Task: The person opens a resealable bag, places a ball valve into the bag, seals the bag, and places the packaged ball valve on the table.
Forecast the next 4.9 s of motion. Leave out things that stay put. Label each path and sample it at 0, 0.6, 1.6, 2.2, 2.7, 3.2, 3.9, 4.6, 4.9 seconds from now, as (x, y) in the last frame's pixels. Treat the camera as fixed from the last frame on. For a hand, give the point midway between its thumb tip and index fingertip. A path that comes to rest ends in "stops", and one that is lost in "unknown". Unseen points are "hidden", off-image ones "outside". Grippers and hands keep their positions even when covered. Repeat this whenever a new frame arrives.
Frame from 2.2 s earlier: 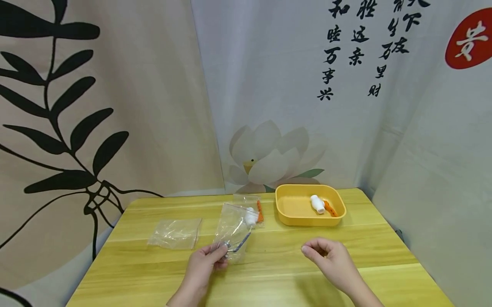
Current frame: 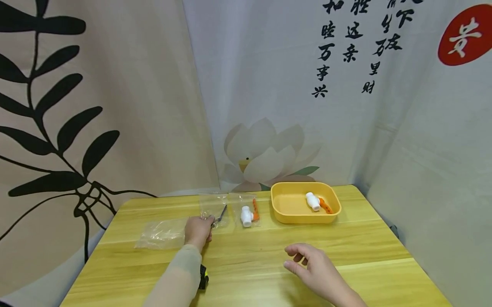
clear resealable bag: (164, 234) (164, 234) (164, 234) (164, 234) (164, 234) (164, 234) (168, 241) (179, 253) (201, 245)
left hand: (209, 222) (200, 212) (216, 218) (197, 238) (181, 233) (182, 232) (175, 233) (179, 226) (183, 224)
right hand: (279, 256) (277, 259) (276, 259) (277, 258) (273, 260) (267, 265) (267, 266) (269, 263) (272, 261)

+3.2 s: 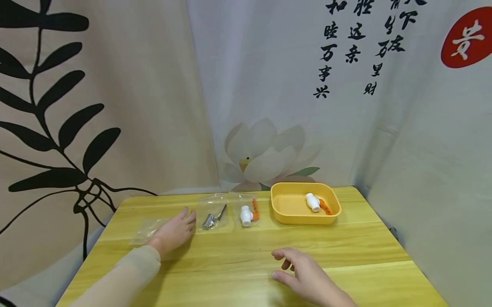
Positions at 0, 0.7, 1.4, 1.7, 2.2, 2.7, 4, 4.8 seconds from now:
clear resealable bag: (157, 230) (167, 239) (179, 252) (202, 244) (219, 237) (242, 261) (261, 268) (261, 278)
left hand: (181, 230) (175, 231) (178, 224) (182, 223) (195, 224) (233, 238) (254, 265) (250, 283)
right hand: (266, 265) (266, 266) (268, 263) (271, 261) (275, 257) (273, 256) (265, 271) (268, 273)

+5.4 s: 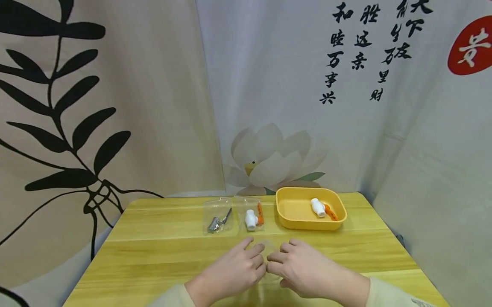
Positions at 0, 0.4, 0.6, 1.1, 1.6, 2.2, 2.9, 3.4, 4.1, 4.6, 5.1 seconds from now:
clear resealable bag: (266, 267) (267, 270) (266, 270) (266, 274) (269, 272) (266, 274) (267, 270) (267, 268) (263, 267) (260, 267) (254, 265)
left hand: (255, 266) (253, 277) (254, 275) (258, 283) (259, 279) (253, 279) (254, 274) (256, 276) (258, 277) (256, 276) (252, 273)
right hand: (272, 276) (278, 272) (274, 271) (278, 276) (279, 276) (273, 275) (278, 268) (275, 268) (318, 200) (325, 208) (329, 209)

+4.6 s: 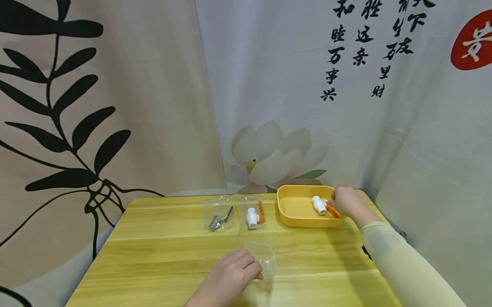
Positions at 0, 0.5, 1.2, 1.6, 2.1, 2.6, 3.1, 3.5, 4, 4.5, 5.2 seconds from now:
clear resealable bag: (261, 265) (256, 263) (256, 263) (255, 263) (254, 262) (253, 262) (252, 262) (253, 261) (251, 258) (252, 259) (255, 262)
white ball valve with orange handle: (322, 206) (322, 205) (321, 205) (320, 204) (316, 205) (312, 200) (327, 195) (323, 195) (302, 202) (273, 232) (268, 248)
left hand: (258, 275) (254, 271) (254, 271) stops
right hand: (326, 206) (331, 207) (327, 209) (322, 208) (324, 205) (324, 197) (328, 187) (329, 186) (318, 194) (284, 221) (268, 238)

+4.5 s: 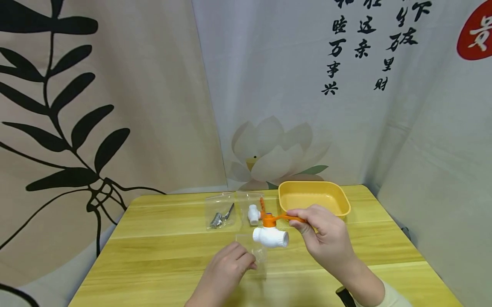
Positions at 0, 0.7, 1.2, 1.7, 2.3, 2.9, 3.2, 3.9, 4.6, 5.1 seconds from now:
clear resealable bag: (252, 257) (256, 260) (256, 261) (259, 263) stops
white ball valve with orange handle: (271, 233) (266, 248) (268, 253) (268, 254) (263, 260) (263, 264) (262, 265) (266, 255) (265, 258) (262, 259)
right hand: (284, 220) (267, 236) (263, 241) (264, 241) (260, 246) (253, 254) (254, 254) (265, 242) (258, 248) (251, 249)

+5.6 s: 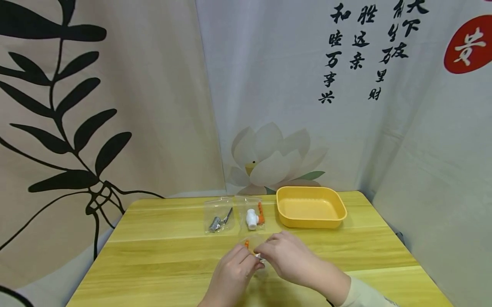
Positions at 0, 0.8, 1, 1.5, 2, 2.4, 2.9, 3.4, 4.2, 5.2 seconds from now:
white ball valve with orange handle: (258, 260) (258, 264) (257, 262) (259, 266) (259, 270) (261, 269) stops
left hand: (257, 264) (249, 267) (249, 265) (246, 262) (240, 253) (239, 249) (240, 249) (241, 249) (249, 250) (251, 251)
right hand: (254, 256) (261, 257) (258, 260) (263, 253) (265, 246) (267, 243) (269, 243) (271, 244) (264, 243) (253, 253)

